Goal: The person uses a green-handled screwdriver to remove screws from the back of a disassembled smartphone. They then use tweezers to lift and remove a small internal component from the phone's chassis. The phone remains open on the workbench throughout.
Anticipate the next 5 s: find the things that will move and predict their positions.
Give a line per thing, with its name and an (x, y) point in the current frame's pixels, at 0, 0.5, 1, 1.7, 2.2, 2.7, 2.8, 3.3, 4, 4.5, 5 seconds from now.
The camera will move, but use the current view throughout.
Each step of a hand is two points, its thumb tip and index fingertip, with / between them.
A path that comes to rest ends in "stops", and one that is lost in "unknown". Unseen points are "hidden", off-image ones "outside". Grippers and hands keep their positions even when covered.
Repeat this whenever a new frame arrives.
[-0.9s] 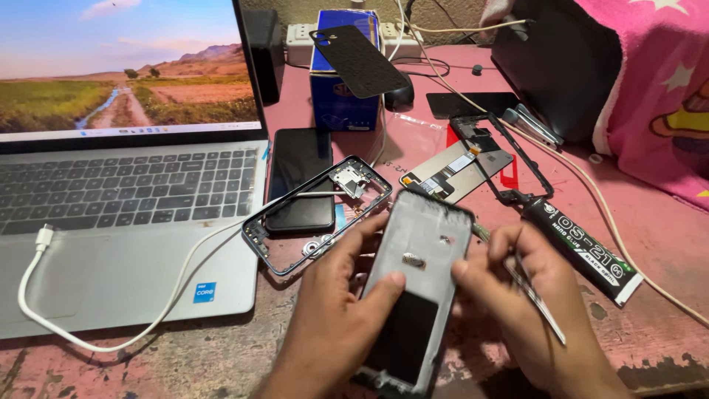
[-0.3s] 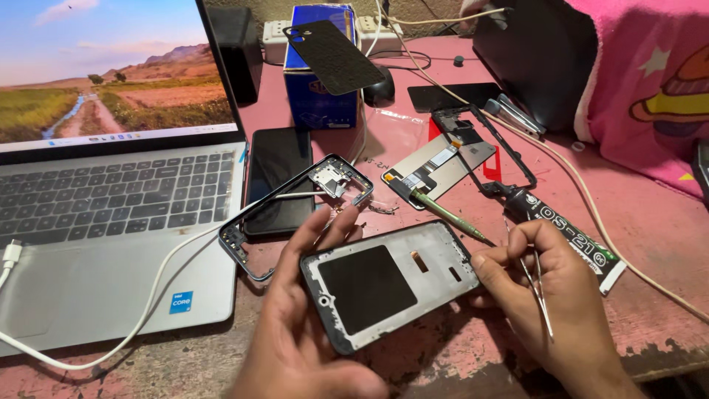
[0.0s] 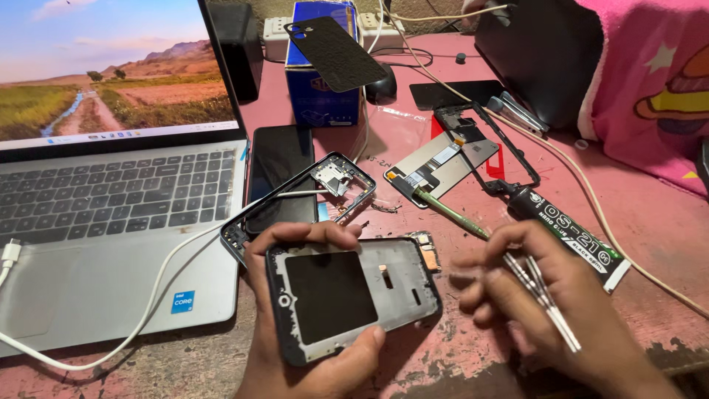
silver and black phone chassis: (352, 297) (346, 304) (348, 311) (344, 313) (340, 316) (345, 320) (338, 314) (342, 324) (339, 324) (344, 320) (345, 323)
metal tweezers: (541, 297) (550, 248) (519, 255) (525, 266) (497, 259) (492, 301) (489, 250) (478, 230) (494, 266) (527, 299) (519, 280)
left hand: (372, 331)/(309, 232) (351, 334)/(300, 243) (361, 339)/(301, 258) (363, 345)/(297, 262) (366, 339)/(293, 256) (365, 344)/(293, 264) (361, 347)/(292, 266) (362, 347)/(296, 267) (360, 348)/(293, 269) (363, 346)/(299, 265) (364, 343)/(300, 264)
right hand: (483, 272)/(483, 253) (518, 236)/(472, 243) (467, 292)/(455, 268) (467, 304)/(466, 287) (456, 295)/(459, 275) (447, 295)/(453, 274) (443, 282)/(450, 263) (427, 263)/(436, 245) (448, 296)/(458, 278) (470, 331)/(481, 310) (470, 330)/(471, 309)

